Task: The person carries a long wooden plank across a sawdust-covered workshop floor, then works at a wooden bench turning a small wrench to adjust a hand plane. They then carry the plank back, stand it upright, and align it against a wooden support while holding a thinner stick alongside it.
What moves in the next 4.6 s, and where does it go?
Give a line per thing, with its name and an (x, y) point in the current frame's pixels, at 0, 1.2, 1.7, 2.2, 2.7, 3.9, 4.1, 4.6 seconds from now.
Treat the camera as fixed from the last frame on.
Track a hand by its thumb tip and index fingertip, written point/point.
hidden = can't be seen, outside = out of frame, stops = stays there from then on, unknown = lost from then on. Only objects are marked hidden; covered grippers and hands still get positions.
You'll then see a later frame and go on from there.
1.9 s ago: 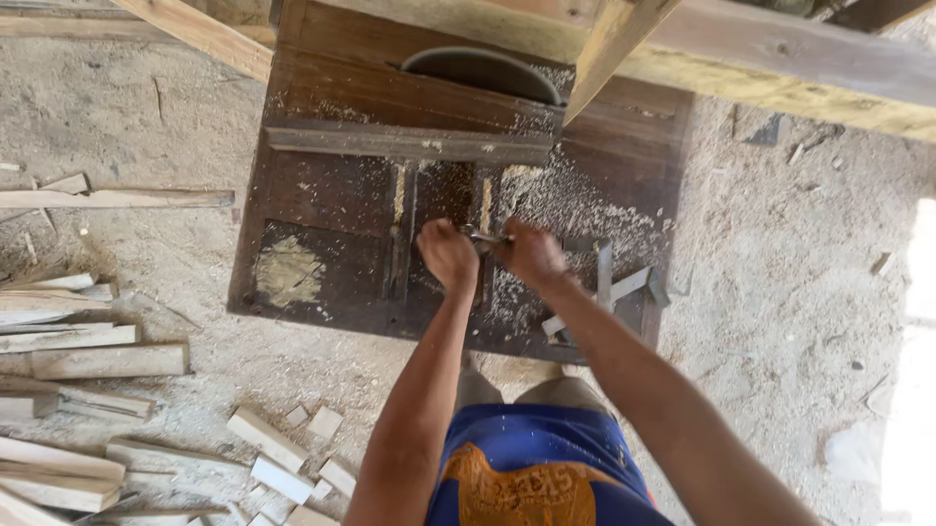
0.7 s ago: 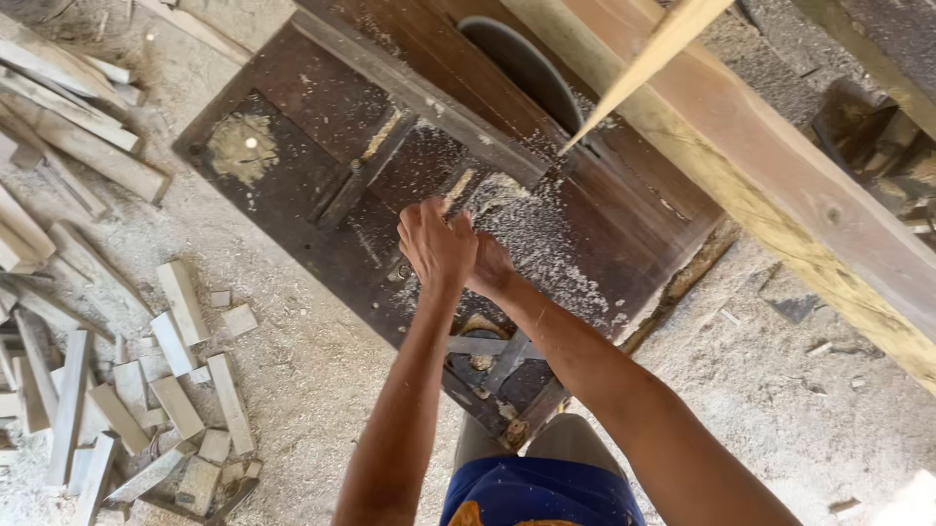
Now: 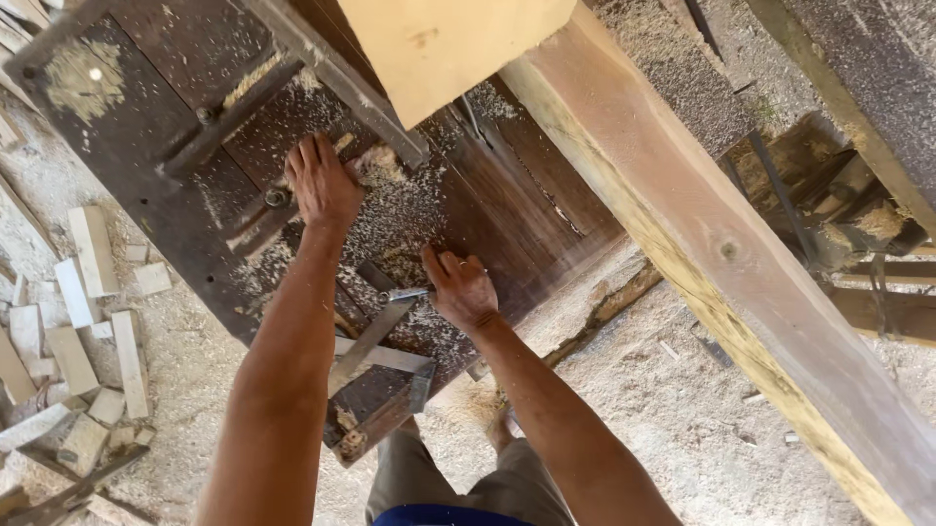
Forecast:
small metal wrench: (415, 292) (420, 272) (440, 250) (431, 249) (425, 253) stops
wooden saw fence with two slotted arms: (314, 56) (288, 87) (313, 100) (309, 138) (305, 135) stops
left hand: (344, 160)/(314, 116) (372, 127)/(333, 98) (384, 131)/(349, 100) (384, 131)/(346, 103) (369, 126)/(341, 109) stops
right hand: (439, 272)/(427, 246) (439, 255)/(432, 229) (449, 225)/(456, 226) (447, 229)/(447, 221) (441, 238)/(438, 222) stops

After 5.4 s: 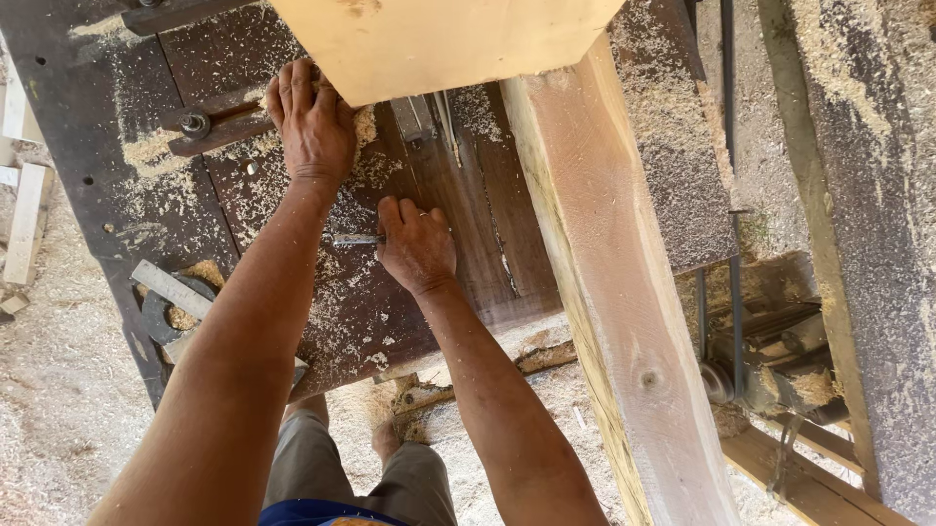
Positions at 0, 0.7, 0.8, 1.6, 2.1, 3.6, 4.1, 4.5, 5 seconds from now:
small metal wrench: (363, 238) (362, 240) (364, 239) (314, 162) (267, 171) (261, 175) (274, 174) (304, 147) (329, 144)
wooden saw fence with two slotted arms: (260, 61) (262, 63) (263, 65) outside outside outside outside stops
left hand: (342, 84)/(327, 54) (346, 81)/(328, 50) (345, 83)/(329, 47) (420, 110)/(395, 57) (427, 115)/(391, 70) (428, 121)/(395, 78) (423, 109)/(391, 67) (395, 253)/(392, 199) (308, 177)/(280, 140)
right hand: (387, 230)/(387, 210) (386, 239)/(388, 218) (387, 238)/(389, 218) (336, 170)/(304, 122) (280, 152)/(286, 145) (268, 154)/(284, 148) (288, 152)/(308, 152) (281, 165)/(329, 167) (323, 140)/(356, 133)

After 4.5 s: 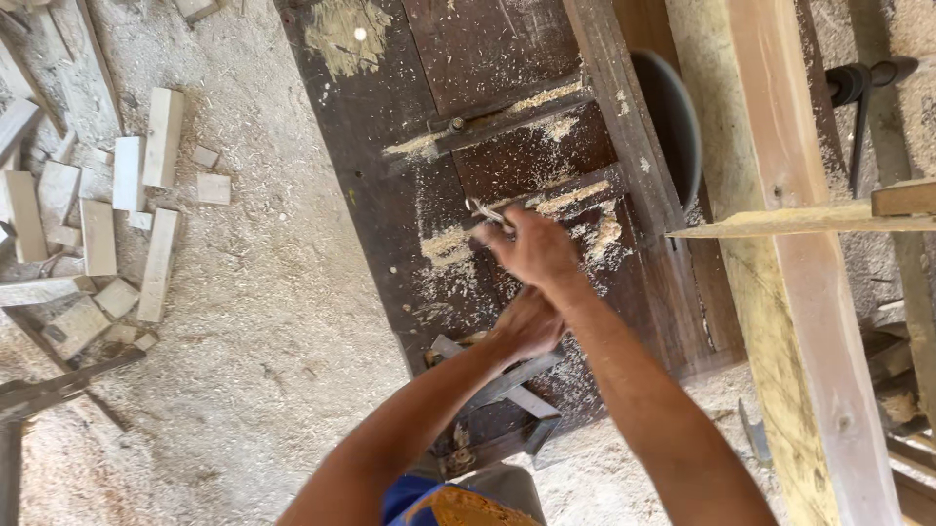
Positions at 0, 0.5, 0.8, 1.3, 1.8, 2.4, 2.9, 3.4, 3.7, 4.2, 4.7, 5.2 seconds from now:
small metal wrench: (494, 216) (507, 210) (504, 208) (507, 241) (503, 250) (516, 262) (497, 256) (480, 269) (484, 270) (476, 227) (470, 177) (441, 166)
left hand: (586, 309)/(583, 264) (493, 241)/(470, 209) (491, 239)/(467, 207) (495, 242)/(476, 211) (476, 248)/(484, 224) (468, 224)/(486, 182) (466, 256)/(493, 227) (471, 254)/(496, 241) (471, 195)/(494, 181) (443, 172)/(474, 159) (449, 170)/(467, 164) (473, 127)/(468, 131)
right hand: (483, 234)/(508, 230) (508, 209)/(528, 200) (506, 203)/(526, 197) (508, 242)/(522, 266) (506, 250)/(493, 265) (509, 251)/(524, 272) (484, 257)/(505, 294) (482, 267)/(471, 278) (491, 265)/(476, 293) (487, 239)/(472, 258) (475, 170)/(488, 200) (385, 164)/(391, 141)

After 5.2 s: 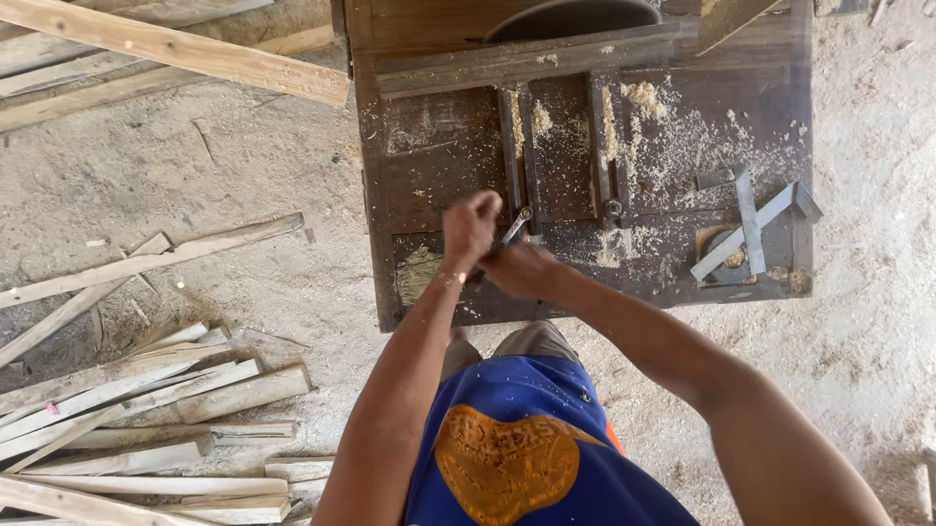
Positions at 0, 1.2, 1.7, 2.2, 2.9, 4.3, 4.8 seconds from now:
small metal wrench: (513, 229) (542, 225) (471, 186) (551, 235) (534, 205) (528, 203) (535, 230)
left hand: (491, 194)/(489, 198) (527, 222)/(536, 208) (433, 168)/(434, 163) (534, 217)/(536, 211) (522, 206)/(520, 202) (526, 221)/(517, 219) (522, 221)/(523, 205)
right hand: (502, 277)/(480, 266) (575, 259)/(549, 232) (476, 201)/(486, 166) (566, 260)/(572, 246) (538, 204)/(547, 205) (531, 196)/(550, 194) (542, 232)/(548, 236)

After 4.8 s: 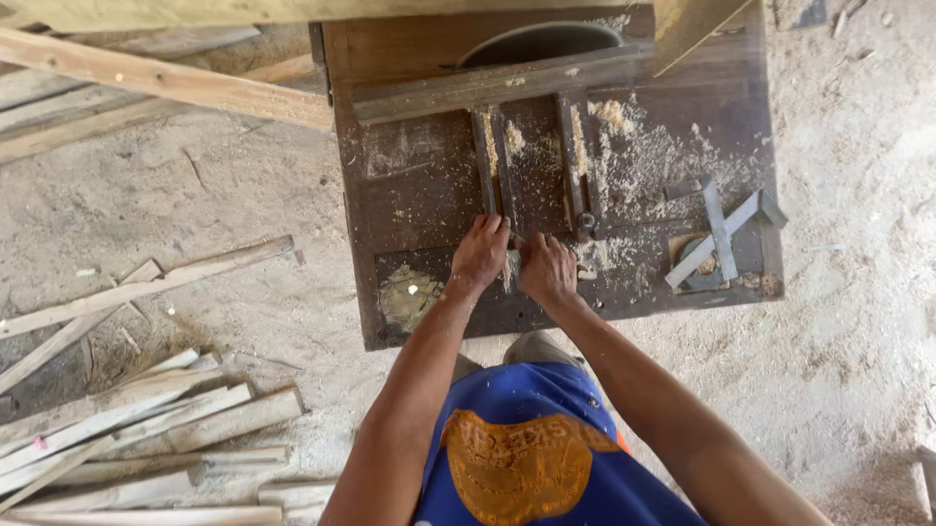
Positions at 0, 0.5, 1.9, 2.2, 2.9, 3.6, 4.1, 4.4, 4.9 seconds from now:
small metal wrench: (518, 244) (517, 219) (522, 233) (522, 236) (513, 244) hidden hidden hidden hidden
left hand: (505, 236)/(505, 220) (512, 237)/(505, 236) (505, 251)/(506, 231) (504, 250)/(507, 237) (494, 242)/(500, 216) (735, 288)/(722, 266) outside/(917, 181) outside/(932, 120) outside/(904, 71)
right hand: (525, 246)/(530, 249) (516, 225)/(532, 206) (532, 236)/(529, 240) (522, 236)/(541, 229) (511, 251)/(536, 238) (777, 267)/(777, 270) outside/(928, 184) outside outside

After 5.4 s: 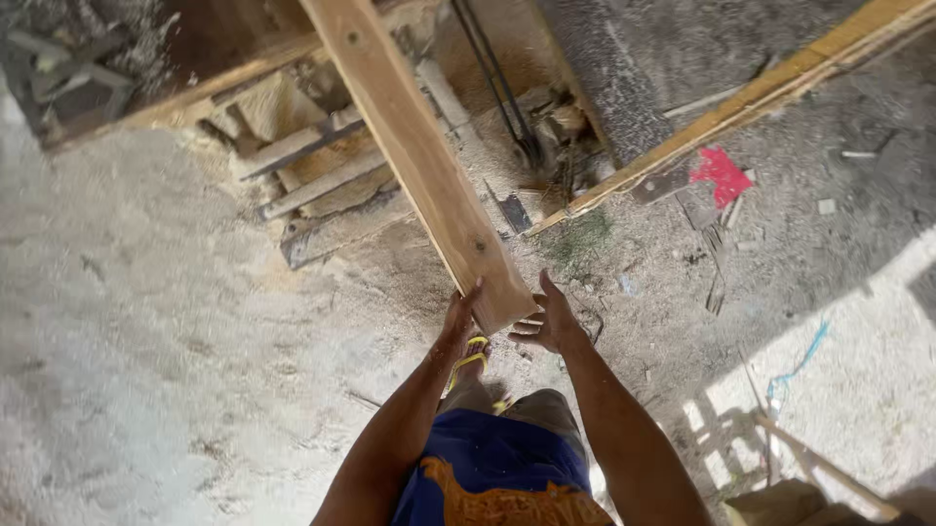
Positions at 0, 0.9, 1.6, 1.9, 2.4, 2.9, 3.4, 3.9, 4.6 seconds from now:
long thick wooden plank: (373, 80) (407, 183) (447, 303) (488, 364) (507, 423) (553, 492) (554, 466) (551, 501) (559, 471)
left hand: (481, 278)/(474, 284) (475, 336)/(475, 330) (535, 480)/(519, 464) (577, 518)/(557, 499) outside outside outside outside outside
right hand: (545, 272)/(525, 300) (512, 315)/(487, 339) (561, 450)/(534, 457) unknown

